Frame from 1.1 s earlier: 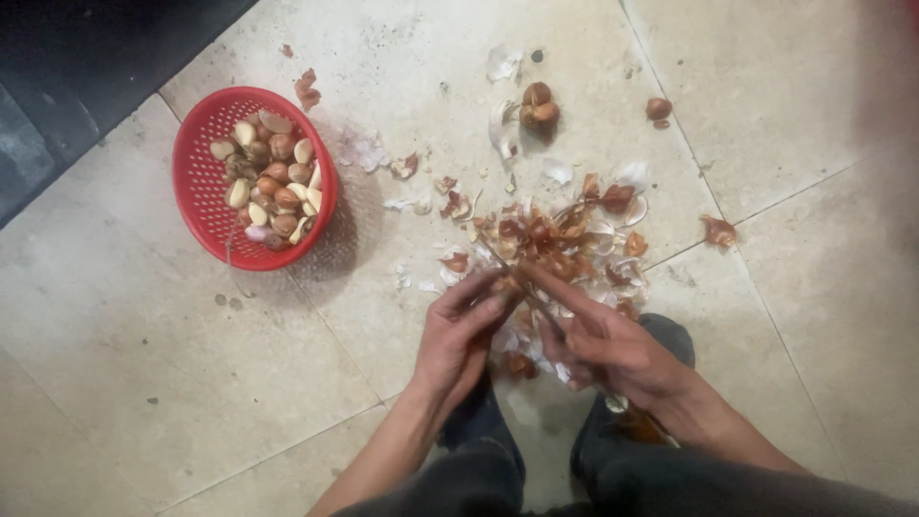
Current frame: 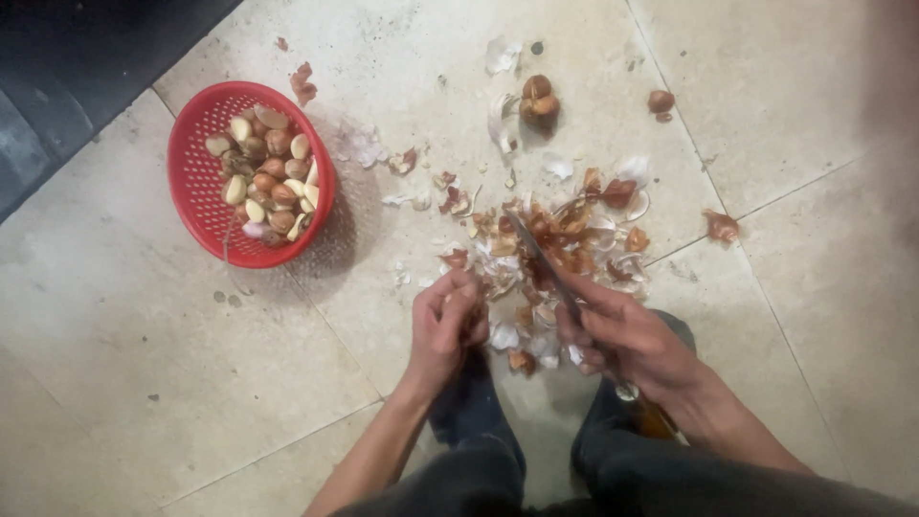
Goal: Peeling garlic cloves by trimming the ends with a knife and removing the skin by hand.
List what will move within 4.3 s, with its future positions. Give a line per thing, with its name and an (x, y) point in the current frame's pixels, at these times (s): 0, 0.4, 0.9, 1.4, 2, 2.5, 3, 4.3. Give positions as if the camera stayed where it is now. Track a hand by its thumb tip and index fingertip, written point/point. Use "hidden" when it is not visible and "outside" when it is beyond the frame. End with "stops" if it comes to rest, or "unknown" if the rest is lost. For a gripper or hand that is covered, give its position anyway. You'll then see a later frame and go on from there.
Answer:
cleaver knife with wooden handle: (564, 299) (570, 320) (564, 326) (557, 307) (555, 327) (539, 345) (563, 314) (680, 238)
small purple shallot: (472, 309) (491, 280) (519, 276) (511, 286) (498, 295) (492, 304) (486, 294) (296, 217)
brown shallot cluster: (538, 99) (538, 99) (538, 99) (538, 99) (538, 99) (538, 99) (538, 99) (572, 270)
left hand: (472, 285)/(478, 303) (475, 272)/(486, 239) (497, 293)/(501, 243) (481, 293)/(507, 249) (496, 308)/(485, 259) (493, 311)/(486, 283) (457, 302)/(489, 267) (570, 286)/(583, 248)
right hand: (587, 312)/(546, 267) (570, 314)/(543, 252) (556, 334)/(528, 258) (574, 323)/(532, 270) (585, 351)/(522, 281) (564, 365)/(504, 300) (587, 324)/(541, 321) (604, 286)/(610, 248)

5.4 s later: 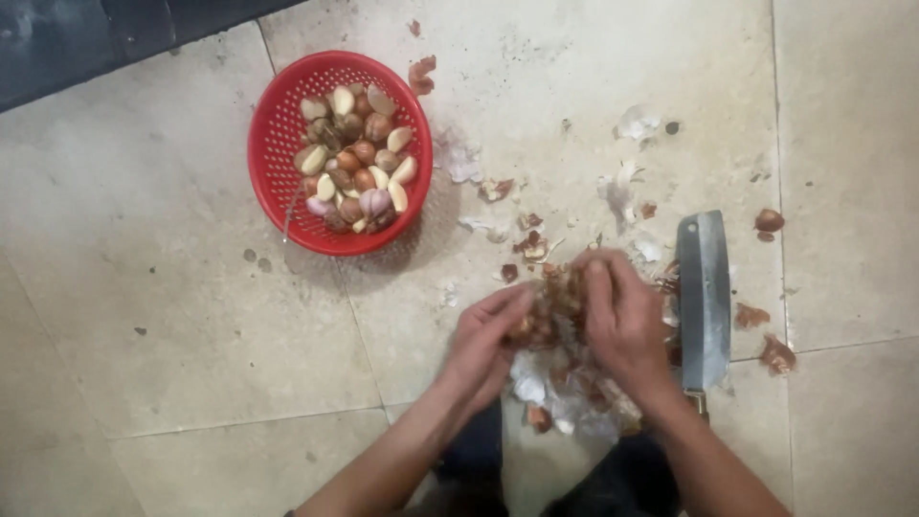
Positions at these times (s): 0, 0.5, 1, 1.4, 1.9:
cleaver knife with wooden handle: (702, 333) (712, 351) (618, 399) (615, 415) (611, 417)
brown shallot cluster: (551, 309) (541, 321) (577, 375) (577, 393) (576, 399)
left hand: (532, 297)/(537, 288) (551, 335)/(546, 289) (575, 373)/(577, 343) (576, 384)/(580, 360) (577, 390)/(582, 369)
right hand: (597, 265)/(574, 271) (728, 341)/(780, 316) (630, 427)/(632, 339) (610, 459)/(617, 365) (607, 461)/(612, 370)

